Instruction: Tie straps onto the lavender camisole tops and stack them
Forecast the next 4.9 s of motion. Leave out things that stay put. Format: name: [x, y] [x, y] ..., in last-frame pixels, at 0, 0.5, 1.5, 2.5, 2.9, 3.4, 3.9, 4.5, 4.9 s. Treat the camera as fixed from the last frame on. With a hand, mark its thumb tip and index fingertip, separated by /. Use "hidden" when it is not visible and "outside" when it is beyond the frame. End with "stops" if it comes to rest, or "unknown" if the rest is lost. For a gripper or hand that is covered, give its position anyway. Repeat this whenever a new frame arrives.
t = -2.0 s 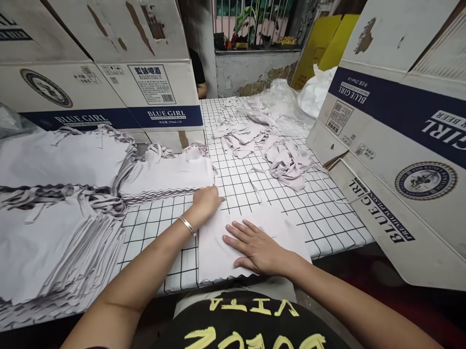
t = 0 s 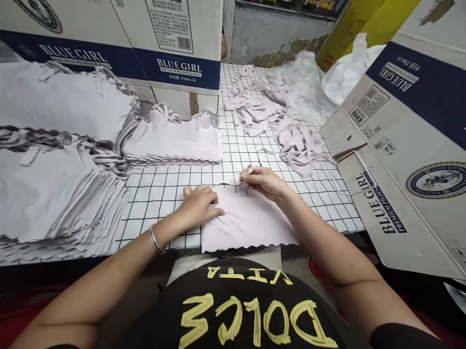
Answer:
left hand: [224, 209]/[215, 206] [239, 211]/[238, 211] [238, 211]/[230, 215] [235, 209]/[232, 214] [229, 213]/[223, 211] [215, 216]/[211, 208] [262, 184]/[264, 183] [255, 153]/[249, 147] [283, 191]/[292, 188]
right hand: [242, 178]/[243, 176] [238, 201]/[240, 192] [236, 207]/[243, 199] [241, 207]/[241, 206] [229, 197]/[227, 191] [219, 166]/[222, 159] [276, 180]/[280, 182] [265, 194]/[265, 192] [293, 189]/[282, 189]

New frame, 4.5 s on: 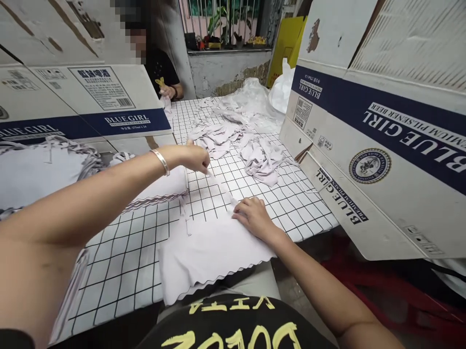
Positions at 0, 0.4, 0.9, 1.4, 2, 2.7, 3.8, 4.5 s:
lavender camisole top: [215, 248] [209, 260] [213, 256] [216, 253] [213, 254] [213, 253] [211, 257] [211, 260]
left hand: [212, 180]/[204, 176] [240, 212]/[249, 205] [237, 202]/[234, 202] [228, 232]/[225, 232] [227, 231]/[222, 232] [228, 230]/[226, 230] [227, 228]/[228, 230] [227, 228]/[227, 234]
right hand: [233, 216]/[234, 214] [245, 209]/[237, 211] [257, 229]/[254, 232] [243, 220]/[250, 213] [237, 218]/[243, 207] [232, 219]/[239, 210] [225, 226]/[233, 218] [225, 228]/[231, 221]

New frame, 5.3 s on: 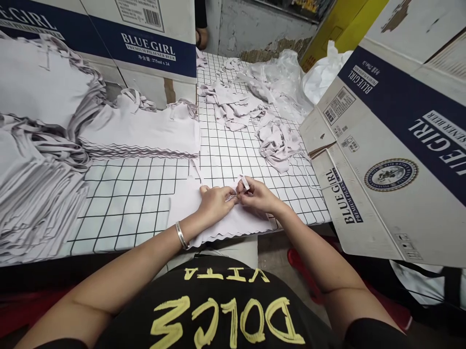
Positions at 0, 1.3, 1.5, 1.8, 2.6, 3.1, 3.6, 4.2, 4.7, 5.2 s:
lavender camisole top: [223, 219] [226, 216] [230, 219] hidden [149, 116] [151, 120] stops
lavender camisole top: [278, 141] [278, 141] [278, 141] [278, 141] [278, 141] [282, 140] [300, 154] [219, 135] [249, 164] [240, 194]
left hand: [237, 198]/[236, 199] [175, 221]/[163, 230] [162, 212]/[152, 221] [86, 86]/[85, 82] [142, 122]/[133, 112] [205, 137]/[205, 125] [295, 176]/[297, 155] [228, 88]/[236, 93] [259, 149]/[261, 148] [229, 187]/[226, 186]
right hand: [239, 199]/[242, 193] [265, 216]/[275, 221] [284, 207]/[291, 215] [278, 109]/[275, 113] [178, 151]/[178, 134] [282, 138]/[293, 138] [340, 124]/[327, 135] [248, 188]/[245, 188] [291, 216]/[293, 206] [256, 185]/[257, 183]

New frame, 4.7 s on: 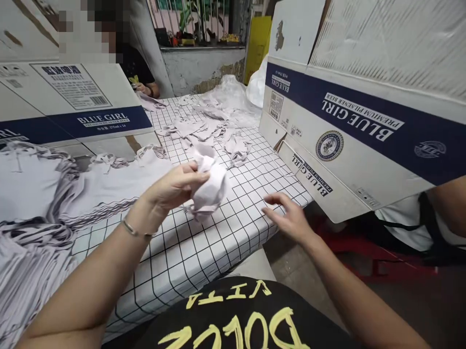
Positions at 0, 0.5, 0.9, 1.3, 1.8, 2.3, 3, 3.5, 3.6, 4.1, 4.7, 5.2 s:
lavender camisole top: [208, 184] [223, 209] [222, 208] [220, 201] [216, 190] [222, 201] [218, 175] [223, 166] [225, 166] [227, 203] [208, 162] [204, 164]
left hand: [208, 170]/[212, 168] [210, 207]/[208, 206] [212, 200]/[208, 201] [203, 188]/[201, 186] [183, 180]/[186, 176] [188, 211]/[195, 213] [183, 159]/[185, 157] [178, 167]/[184, 151] [172, 179]/[180, 167] [202, 198]/[198, 195] [173, 140]/[167, 133] [157, 161]/[142, 164]
right hand: [266, 212]/[266, 202] [233, 196]/[234, 193] [230, 187]/[226, 181] [222, 172]/[225, 170] [236, 176]/[239, 173] [254, 198]/[250, 197] [250, 162]/[252, 163] [264, 163]/[265, 159] [272, 168]/[272, 165] [243, 188]/[242, 182] [261, 167]/[258, 159] [278, 140]/[282, 138]

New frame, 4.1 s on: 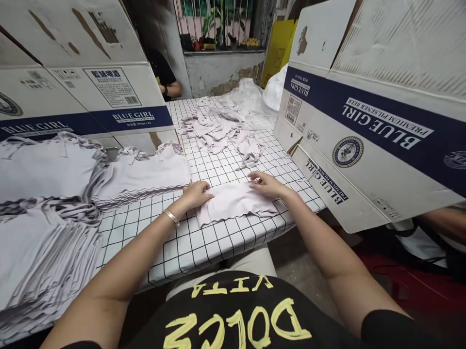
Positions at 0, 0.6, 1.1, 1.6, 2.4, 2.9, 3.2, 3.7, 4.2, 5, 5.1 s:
lavender camisole top: [236, 201] [224, 158] [220, 161] [213, 164] [241, 106] [253, 105] [261, 107] [260, 115] [248, 149] [231, 122] [234, 96]
left hand: [213, 194]/[209, 191] [195, 136]/[190, 129] [178, 155]/[165, 156] [224, 110]/[226, 103] [250, 165]/[243, 146] [252, 181]/[238, 164] [247, 171]/[242, 165] [254, 120]/[263, 122] [230, 143]/[226, 150] unknown
right hand: [253, 188]/[252, 182] [273, 167]/[270, 159] [292, 142]/[296, 140] [228, 140]/[229, 137] outside/[258, 3] outside outside/[289, 1] [249, 29]/[279, 47] [282, 98]/[310, 77] [282, 102]/[287, 97] [289, 83]/[295, 76]

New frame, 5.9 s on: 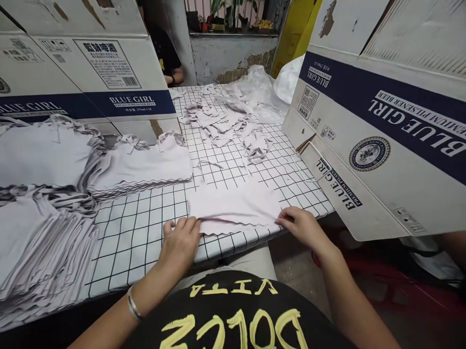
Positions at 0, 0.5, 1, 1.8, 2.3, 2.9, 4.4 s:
lavender camisole top: [235, 207] [226, 212] [226, 217] [225, 221] [221, 218] [224, 220] [225, 219]
left hand: [197, 233]/[203, 225] [216, 246]/[221, 229] [187, 245]/[197, 246] [207, 187]/[212, 180] [185, 212]/[188, 208] [212, 210]/[211, 210] [210, 247]/[221, 228]
right hand: [279, 223]/[283, 225] [197, 184]/[207, 180] [206, 150]/[204, 147] [208, 224]/[207, 221] [220, 191]/[221, 185] [213, 200]/[217, 194] [189, 172]/[192, 167]

